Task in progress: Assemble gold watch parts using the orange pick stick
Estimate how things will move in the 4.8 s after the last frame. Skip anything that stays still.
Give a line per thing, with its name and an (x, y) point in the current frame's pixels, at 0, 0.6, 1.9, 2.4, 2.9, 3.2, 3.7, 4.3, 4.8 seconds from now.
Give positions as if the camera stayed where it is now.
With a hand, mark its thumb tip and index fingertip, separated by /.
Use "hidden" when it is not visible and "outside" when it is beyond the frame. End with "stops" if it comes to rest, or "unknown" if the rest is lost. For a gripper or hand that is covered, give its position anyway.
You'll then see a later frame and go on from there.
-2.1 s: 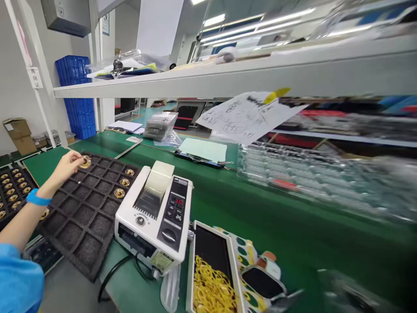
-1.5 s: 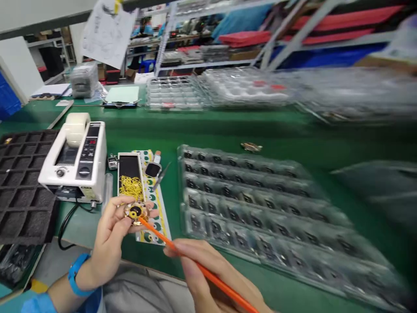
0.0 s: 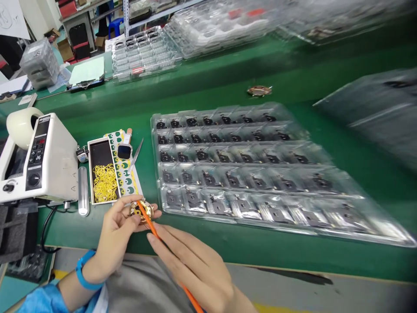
orange pick stick: (168, 257) (220, 268) (133, 228) (163, 219) (222, 206) (183, 257) (185, 238) (159, 225) (151, 226)
gold watch case: (141, 210) (132, 225) (106, 214) (101, 222) (118, 227) (142, 218) (131, 218) (130, 226) (124, 222)
small dark watch module: hidden hidden hidden (158, 195) (190, 202) (176, 210) (146, 225) (129, 228) (122, 223)
left hand: (146, 212)/(143, 199) (149, 226)/(138, 218) (107, 223)/(109, 202) (103, 227)/(104, 212) (121, 233)/(127, 221) (154, 239)/(155, 232) (130, 225)/(133, 207) (127, 234)/(135, 208) (125, 230)/(128, 209)
right hand: (170, 253)/(148, 241) (214, 264)/(180, 249) (110, 214)/(117, 228) (150, 204)/(144, 203) (197, 201)/(186, 200) (170, 232)/(150, 225) (154, 221)/(148, 231) (134, 222)/(137, 235) (129, 218)/(131, 230)

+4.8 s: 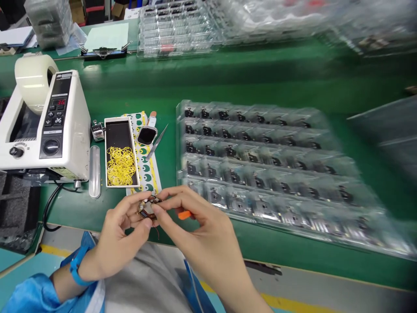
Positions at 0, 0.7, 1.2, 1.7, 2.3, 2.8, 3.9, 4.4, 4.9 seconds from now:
orange pick stick: (185, 215) (179, 209) (223, 276) (195, 250) (206, 260) (212, 248) (142, 230) hidden hidden
gold watch case: (148, 208) (145, 207) (136, 207) (150, 222) (157, 224) (151, 226) (111, 228) hidden hidden
left hand: (150, 216)/(153, 194) (151, 202)/(147, 196) (143, 207)/(138, 208) (154, 223)/(155, 210) (154, 227)/(169, 216) (164, 224)/(153, 222) (109, 238)/(119, 223) (30, 189)/(49, 191) (61, 196)/(65, 217)
right hand: (155, 203)/(157, 217) (154, 200)/(158, 202) (165, 233)/(156, 238) (163, 218)/(158, 219) (171, 225)/(167, 225) (178, 221)/(168, 223) (121, 229)/(120, 246) unknown

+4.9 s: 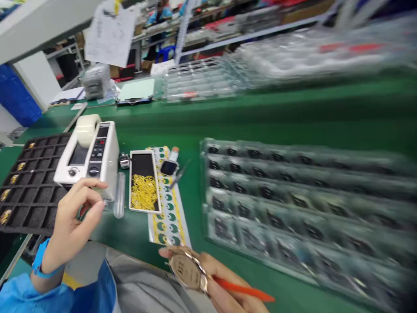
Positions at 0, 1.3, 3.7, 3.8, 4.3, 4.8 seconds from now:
orange pick stick: hidden (273, 292) (247, 278) (279, 300) (260, 308) (278, 304)
gold watch case: hidden (203, 275) (262, 126) stops
gold watch case: (31, 145) hidden (161, 216) (177, 216) (198, 217) (208, 224)
left hand: (104, 201)/(105, 215) (201, 260)/(195, 270) (163, 214)/(167, 205) (174, 217)/(178, 205) (183, 227)/(191, 209) (199, 234)/(199, 213)

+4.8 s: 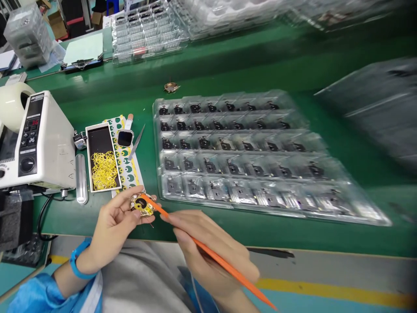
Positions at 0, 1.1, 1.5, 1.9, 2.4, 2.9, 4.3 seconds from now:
orange pick stick: (205, 250) (243, 264) (162, 242) (147, 224) (116, 189) (206, 136) (130, 159)
gold watch case: (143, 205) (134, 213) (133, 210) (123, 207) (98, 210) (101, 215) (87, 215)
small dark watch module: hidden hidden hidden hidden hidden (183, 141) (93, 227)
left hand: (146, 207)/(145, 186) (148, 213)/(143, 207) (135, 217)/(142, 195) (123, 215)/(129, 193) (97, 214)/(100, 199) (101, 215)/(107, 205) (87, 218)/(92, 233)
right hand: (178, 225)/(166, 223) (220, 242)/(187, 247) (145, 212)/(138, 210) (128, 209)/(127, 219) (123, 190)/(116, 191) (197, 138)/(181, 143) (110, 157)/(119, 164)

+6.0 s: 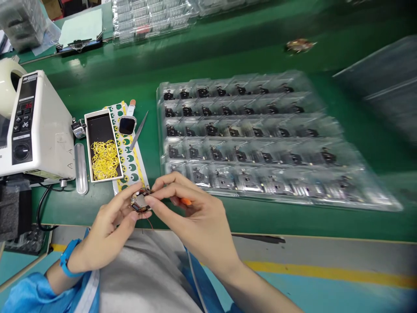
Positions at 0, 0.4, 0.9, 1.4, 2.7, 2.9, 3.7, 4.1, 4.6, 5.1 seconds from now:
orange pick stick: (185, 201) (175, 202) (151, 192) hidden (151, 211) (158, 224) (165, 284) (189, 296) (161, 253) (185, 223)
gold watch case: (141, 200) (139, 199) (131, 195) (124, 204) (117, 198) (121, 211) (123, 245) (125, 231) (112, 221) (127, 213)
left hand: (138, 210)/(144, 183) (142, 204)/(143, 187) (138, 195)/(135, 187) (129, 203)/(114, 200) (121, 202)/(125, 182) (122, 210)/(129, 193) (125, 247)/(134, 232) (133, 225)/(122, 224) (125, 226)/(112, 224) (141, 210)/(131, 219)
right hand: (149, 195)/(150, 207) (144, 193)/(144, 204) (139, 189)/(140, 196) unknown

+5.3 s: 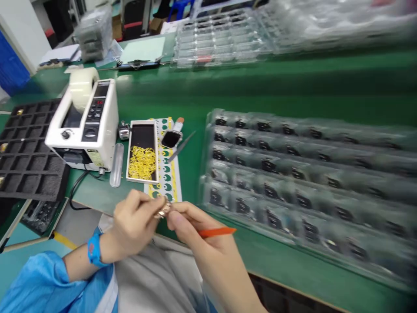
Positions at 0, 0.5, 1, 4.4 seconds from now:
gold watch case: (162, 209) hidden hidden (241, 91)
gold watch case: hidden outside outside (131, 193)
left hand: (154, 204)/(167, 200) (72, 164)/(84, 171) (107, 172)/(107, 186) (130, 190)/(135, 174)

